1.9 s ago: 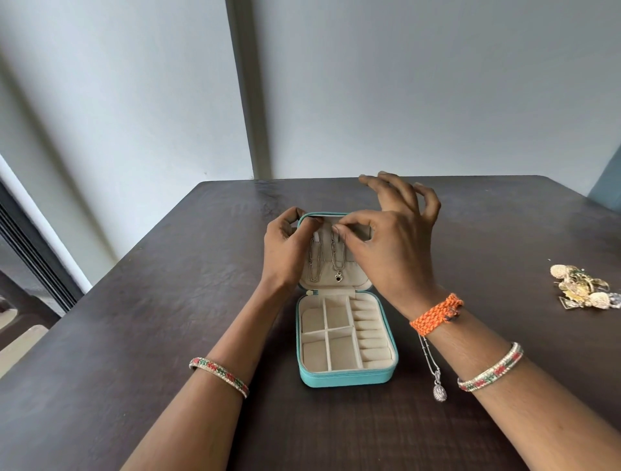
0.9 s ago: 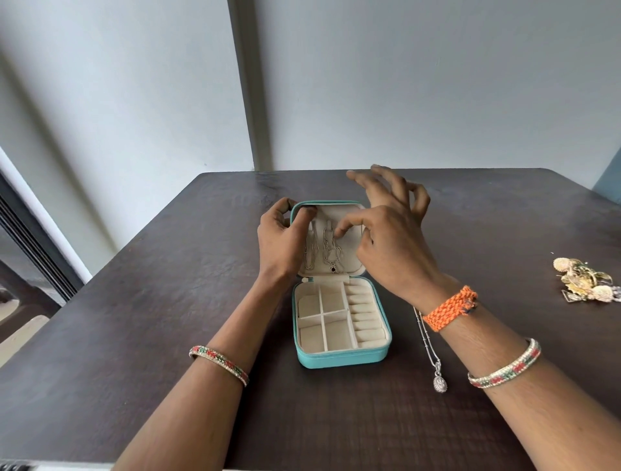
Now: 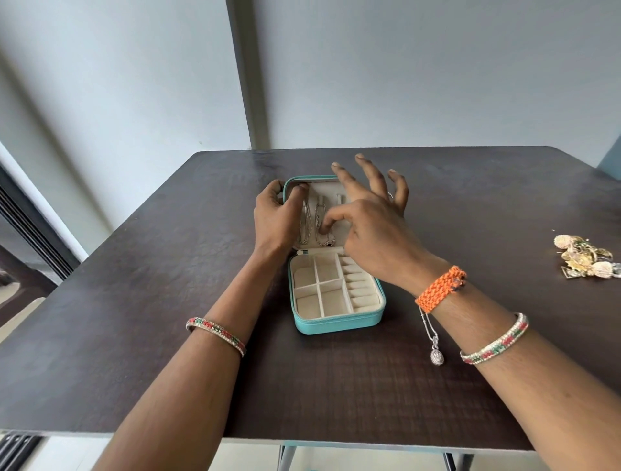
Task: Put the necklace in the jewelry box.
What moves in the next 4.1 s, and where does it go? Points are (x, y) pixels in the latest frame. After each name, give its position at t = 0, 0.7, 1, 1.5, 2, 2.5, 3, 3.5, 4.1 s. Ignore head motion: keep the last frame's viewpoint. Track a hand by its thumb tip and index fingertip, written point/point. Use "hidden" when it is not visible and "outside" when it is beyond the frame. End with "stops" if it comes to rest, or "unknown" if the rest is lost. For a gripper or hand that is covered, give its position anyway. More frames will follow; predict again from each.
turquoise jewelry box: (332, 260) (333, 261) (335, 255) (354, 292) stops
silver necklace with oval pendant: (430, 332) (430, 332) (414, 271) (500, 281) hidden hidden hidden hidden hidden
left hand: (302, 186)/(302, 194) (292, 180)/(298, 191) (293, 182)/(295, 189) (312, 168)/(317, 165) (619, 147)/outside unknown
right hand: (356, 231)/(322, 231) (408, 201)/(402, 199) (383, 192)/(385, 196) (423, 159)/(422, 163) outside unknown

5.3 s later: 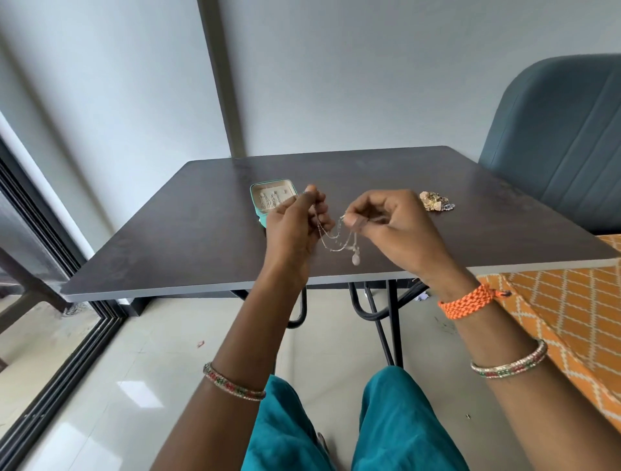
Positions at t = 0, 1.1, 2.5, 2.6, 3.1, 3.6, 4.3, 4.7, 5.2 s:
silver necklace with oval pendant: (340, 236) (347, 226) (330, 205) (334, 208) (338, 224) (321, 193) (300, 180) (290, 176) (289, 181)
left hand: (317, 192)/(327, 198) (326, 187)/(338, 196) (308, 204)/(313, 189) (310, 208)/(315, 196) (340, 202)/(338, 184) (322, 173)/(315, 159) (298, 160)/(293, 152) (277, 165)/(276, 158) (265, 175)/(266, 183)
right hand: (345, 218)/(345, 222) (331, 224)/(333, 226) (347, 204)/(347, 208) (352, 200)/(352, 206) (344, 202)/(331, 199) (322, 173)/(323, 184) (299, 155)/(298, 165) (289, 156)/(286, 164) (285, 165)/(283, 171)

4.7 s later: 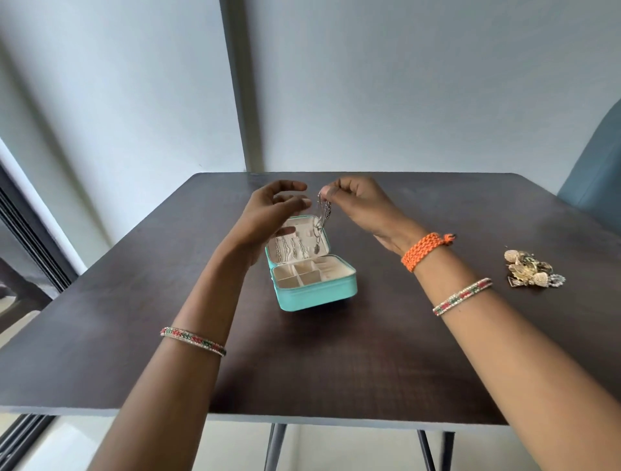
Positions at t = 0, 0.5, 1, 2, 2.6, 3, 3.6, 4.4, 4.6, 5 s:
turquoise jewelry box: (308, 266) (310, 266) (308, 271) (315, 270) stops
silver necklace with oval pendant: (321, 219) (319, 224) (326, 237) (326, 234) (321, 239) (323, 241) (326, 235) stops
left hand: (303, 202)/(303, 190) (284, 208)/(284, 218) (299, 198)/(296, 194) (299, 197)/(288, 186) (298, 199)/(286, 189) (299, 199)/(285, 189) (299, 197)/(285, 188) (303, 198)/(289, 188) (298, 202)/(284, 192) (298, 202)/(285, 192)
right hand: (321, 191)/(317, 202) (314, 202)/(311, 210) (323, 213)/(327, 217) (331, 216)/(328, 209) (323, 241)/(327, 237) (326, 238)/(329, 234) (328, 216)/(331, 215) (340, 215)/(328, 217) (344, 223)/(324, 225) (354, 220)/(325, 215)

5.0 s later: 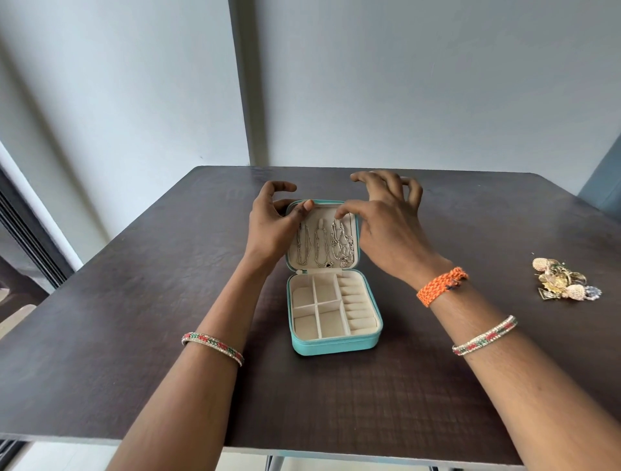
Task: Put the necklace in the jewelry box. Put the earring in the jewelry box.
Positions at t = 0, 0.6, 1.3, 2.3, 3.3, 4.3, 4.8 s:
silver necklace with oval pendant: (342, 240) (335, 237) (334, 239) (357, 250) stops
left hand: (310, 201)/(295, 190) (303, 197)/(287, 186) (300, 197)/(286, 188) (298, 198)/(282, 191) (309, 197)/(320, 217) (505, 239)/(540, 228) (545, 289)/(533, 270)
right hand: (372, 223)/(340, 216) (369, 231)/(334, 227) (364, 236)/(333, 236) (378, 230)/(339, 223) (386, 224)/(363, 217) outside/(597, 265) (558, 291)/(559, 289)

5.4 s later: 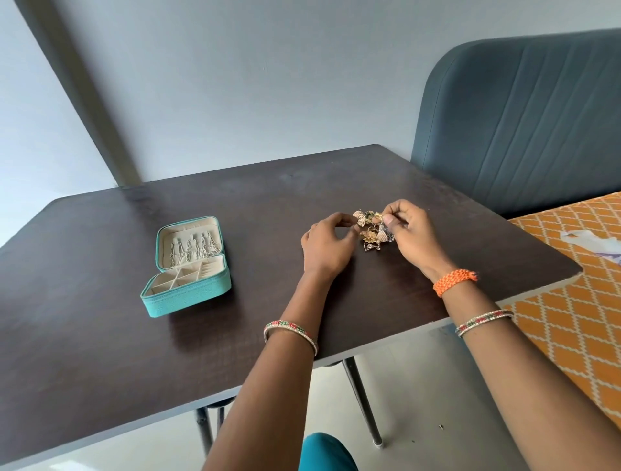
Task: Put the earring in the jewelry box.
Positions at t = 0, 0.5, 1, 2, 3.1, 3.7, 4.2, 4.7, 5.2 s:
turquoise jewelry box: (188, 267) (188, 267) (188, 267) (188, 267) (196, 265) stops
small gold earring: (387, 221) (370, 225) (362, 224) (355, 222) (207, 254) (212, 268) stops
left hand: (356, 223)/(358, 221) (370, 218)/(366, 227) (362, 218)/(361, 232) (352, 223)/(355, 231) (177, 281)/(179, 261) (170, 283)/(175, 258) (168, 281)/(173, 258) (169, 281)/(174, 258) (170, 283)/(178, 272)
right hand: (385, 218)/(382, 220) (370, 226)/(373, 220) (365, 224)/(361, 217) (367, 217)/(357, 205) (210, 257)/(210, 250) (213, 269)/(209, 265) (215, 266)/(219, 263) (236, 254)/(217, 265) (313, 241)/(287, 232)

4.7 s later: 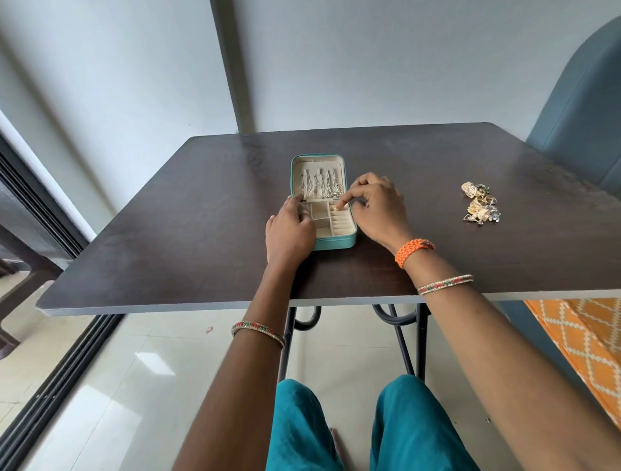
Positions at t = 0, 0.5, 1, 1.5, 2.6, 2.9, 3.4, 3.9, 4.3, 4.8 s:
small gold earring: hidden hidden (490, 195) (486, 198) (343, 207) (339, 210) (341, 211) (341, 208) stops
left hand: (300, 209)/(302, 193) (301, 212)/(305, 205) (301, 212)/(309, 212) (307, 210)/(315, 210) (320, 223)/(303, 192) (319, 225)/(302, 190) (319, 225)/(304, 196) (370, 235)/(374, 221) (457, 200)/(470, 191) (458, 195)/(451, 199)
right hand: (355, 199)/(337, 205) (428, 199)/(406, 187) (497, 196)/(492, 198) (487, 200)/(486, 204) (350, 205)/(345, 206) (344, 212)/(341, 212) (344, 215)/(348, 209) (505, 196)/(493, 196) (500, 206)/(475, 201) (510, 206)/(476, 196)

